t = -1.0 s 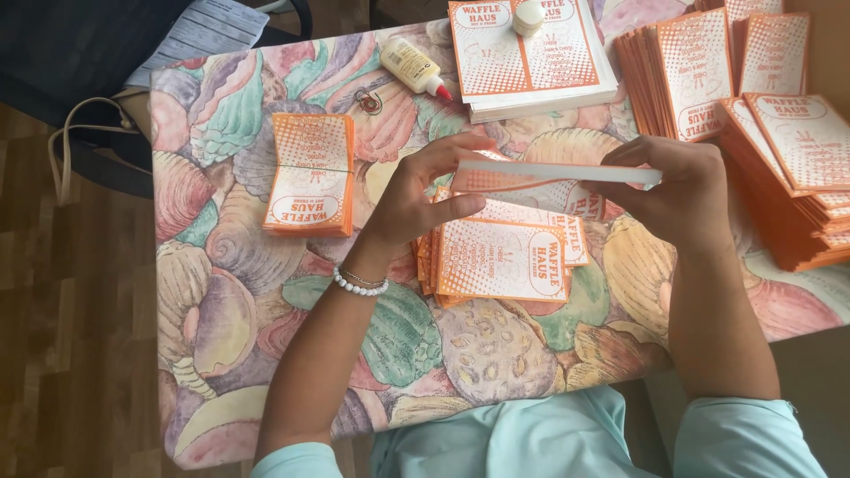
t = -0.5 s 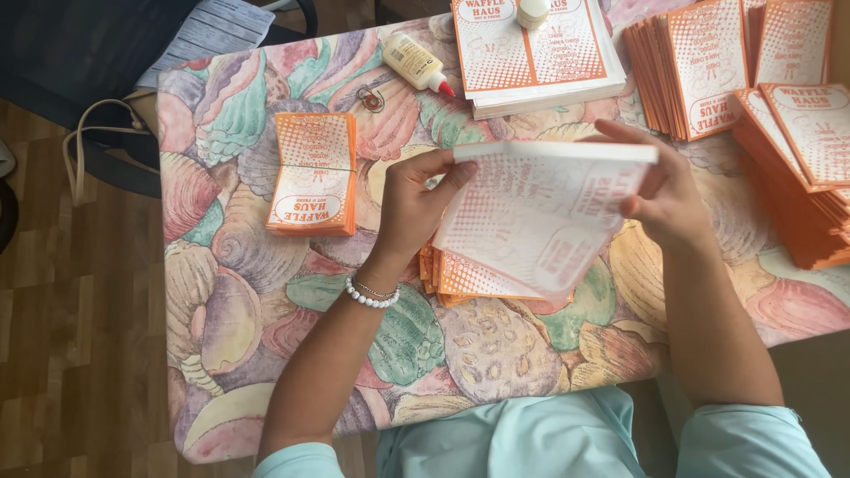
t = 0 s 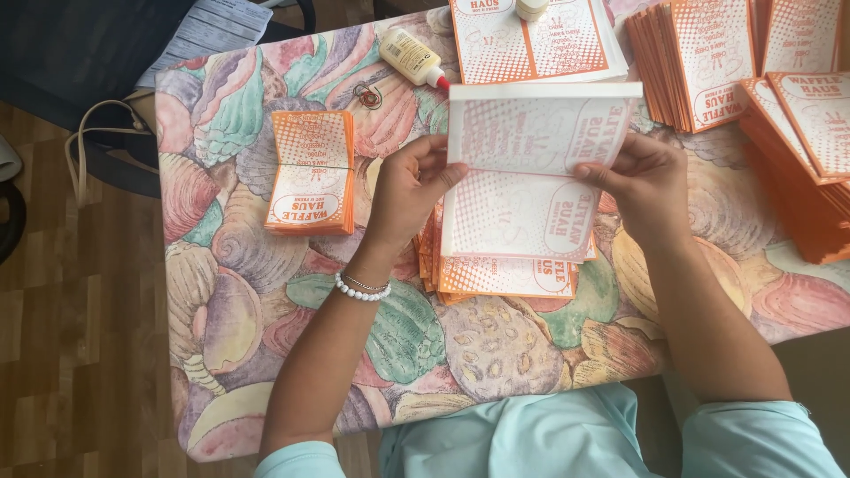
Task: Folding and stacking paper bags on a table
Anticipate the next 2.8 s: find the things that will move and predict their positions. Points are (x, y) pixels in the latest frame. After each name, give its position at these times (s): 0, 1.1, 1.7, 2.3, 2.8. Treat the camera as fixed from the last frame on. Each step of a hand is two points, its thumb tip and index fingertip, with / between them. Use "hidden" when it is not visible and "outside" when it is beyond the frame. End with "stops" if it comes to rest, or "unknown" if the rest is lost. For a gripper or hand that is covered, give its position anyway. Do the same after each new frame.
bunch of unfolded white printed sheets: (531, 170) (526, 191) (374, 100) hidden hidden
single orange and white paper bag: hidden hidden (543, 227) (522, 255) (492, 226)
loose pile of folded orange paper bags: (499, 263) (499, 263) (499, 263) (537, 240) (501, 245)
left hand: (470, 160)/(467, 143) (450, 171)/(451, 163) (313, 123)/(309, 122) (445, 226)/(473, 220) (471, 252)/(411, 195)
right hand: (568, 166)/(582, 140) (573, 175)/(594, 148) (594, 197)/(568, 191) (583, 304)/(633, 205) (564, 288)/(586, 187)

